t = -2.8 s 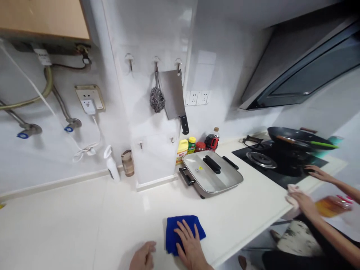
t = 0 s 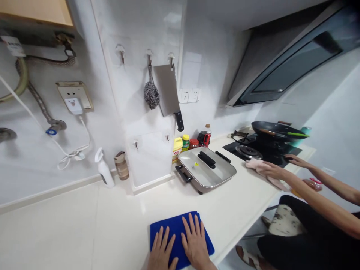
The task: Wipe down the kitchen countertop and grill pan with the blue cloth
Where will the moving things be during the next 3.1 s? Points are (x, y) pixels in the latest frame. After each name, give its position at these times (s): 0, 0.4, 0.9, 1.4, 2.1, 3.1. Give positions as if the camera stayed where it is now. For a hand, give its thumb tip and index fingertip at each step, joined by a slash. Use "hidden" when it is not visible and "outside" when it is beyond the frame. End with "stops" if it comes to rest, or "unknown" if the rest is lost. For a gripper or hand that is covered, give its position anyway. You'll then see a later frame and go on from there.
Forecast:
blue cloth: (180, 240) (169, 208) (168, 194) (149, 216) (157, 250) (173, 239)
left hand: (174, 254)/(176, 235) (163, 217)/(166, 203) (164, 203)/(164, 190) (142, 226)/(143, 211) (141, 268)/(146, 249) outside/(156, 261)
right hand: (184, 233)/(183, 217) (170, 205)/(172, 193) (168, 193)/(170, 183) (148, 213)/(150, 199) (162, 243)/(160, 226) (187, 218)/(190, 218)

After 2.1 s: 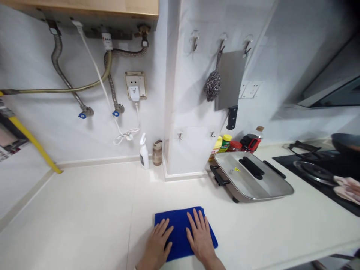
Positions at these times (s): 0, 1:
blue cloth: (184, 232) (201, 229)
left hand: (168, 240)/(174, 227) (174, 245)/(183, 241)
right hand: (188, 228)/(188, 213) (218, 216)/(220, 218)

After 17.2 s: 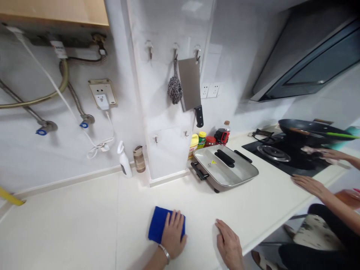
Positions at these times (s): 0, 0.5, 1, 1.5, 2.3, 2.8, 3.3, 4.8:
blue cloth: (167, 227) (170, 229) (171, 205) (185, 226) (229, 234) (260, 214) (254, 209) (214, 212)
left hand: (182, 233)/(183, 215) (175, 226)/(170, 211) (181, 210)/(174, 193) (167, 225)/(168, 210) (131, 229)/(133, 225) unknown
right hand: (219, 235)/(216, 224) (219, 235)/(215, 223) (220, 234)/(216, 224) (200, 222)/(198, 208) (226, 229)/(222, 213) (256, 208)/(258, 199) (246, 201)/(251, 195) (207, 206)/(210, 196)

